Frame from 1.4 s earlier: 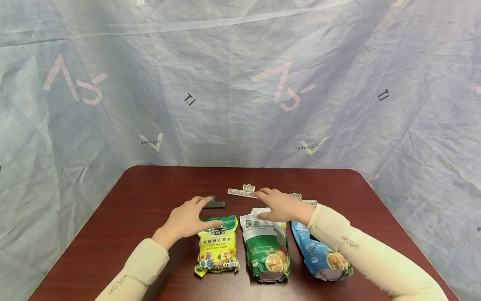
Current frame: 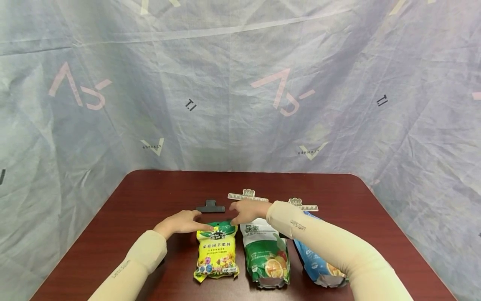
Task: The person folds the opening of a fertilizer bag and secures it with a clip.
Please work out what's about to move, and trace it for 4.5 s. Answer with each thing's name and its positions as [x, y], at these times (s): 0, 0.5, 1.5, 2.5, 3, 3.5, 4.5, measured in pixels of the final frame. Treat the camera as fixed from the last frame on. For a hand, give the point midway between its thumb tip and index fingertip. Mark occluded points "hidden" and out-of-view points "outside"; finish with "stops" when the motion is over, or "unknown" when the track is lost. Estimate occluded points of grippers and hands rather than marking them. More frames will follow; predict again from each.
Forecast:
right hand: [230, 218] [225, 220] [227, 228] [225, 227] [225, 226] stops

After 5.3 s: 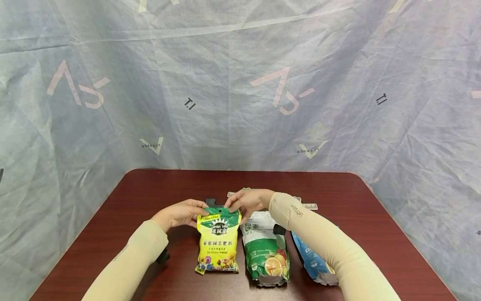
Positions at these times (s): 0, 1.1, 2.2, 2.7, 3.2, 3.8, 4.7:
yellow fertilizer bag: [219, 241] [221, 230] [222, 220] [222, 220] [223, 221] stops
left hand: [211, 214] [212, 205] [211, 198] [212, 198] [216, 198] [221, 213] [221, 215]
right hand: [227, 211] [229, 202] stops

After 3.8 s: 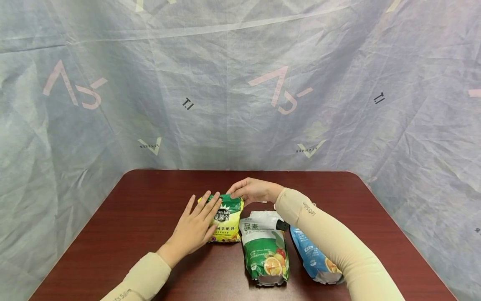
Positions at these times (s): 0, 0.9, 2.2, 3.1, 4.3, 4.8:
right hand: [228, 198] [228, 199] [231, 203] [241, 202] [229, 209] [234, 214]

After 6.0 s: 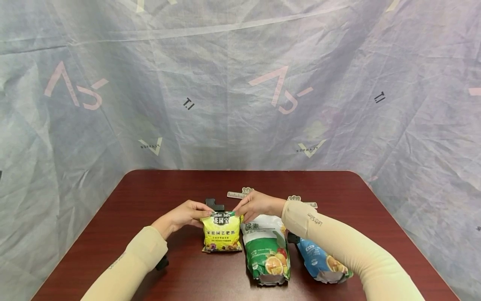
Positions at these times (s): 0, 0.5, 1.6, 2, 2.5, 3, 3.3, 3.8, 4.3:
left hand: [213, 215] [214, 216] [210, 223] [213, 218] [209, 194] [212, 199] [213, 201] [215, 206] [214, 207]

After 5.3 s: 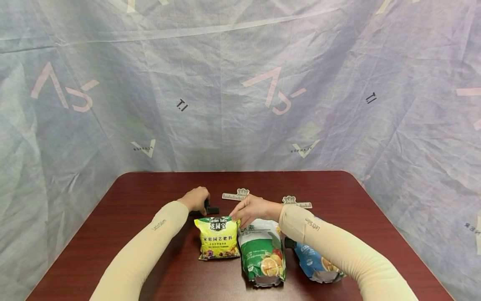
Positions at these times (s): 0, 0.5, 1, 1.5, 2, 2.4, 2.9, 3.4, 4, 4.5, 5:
black bag clip: [208, 209] [208, 209] [209, 207] [209, 206] [210, 204] [210, 203] [209, 205] [215, 204] [218, 206] [218, 207] [215, 210]
left hand: [208, 210] [209, 209] [210, 207] [210, 205] [213, 202] [213, 201] [213, 203] [219, 201] [221, 204] stops

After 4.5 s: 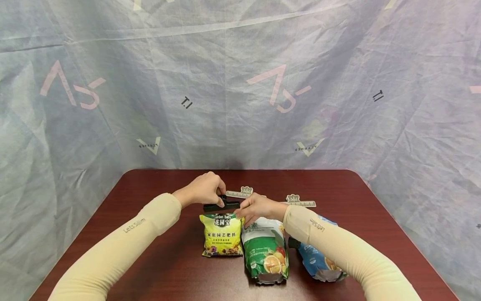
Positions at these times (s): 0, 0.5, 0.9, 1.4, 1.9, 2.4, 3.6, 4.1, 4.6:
black bag clip: [222, 205] [219, 207] [218, 209] [216, 205] [216, 209] [215, 213] [217, 216] stops

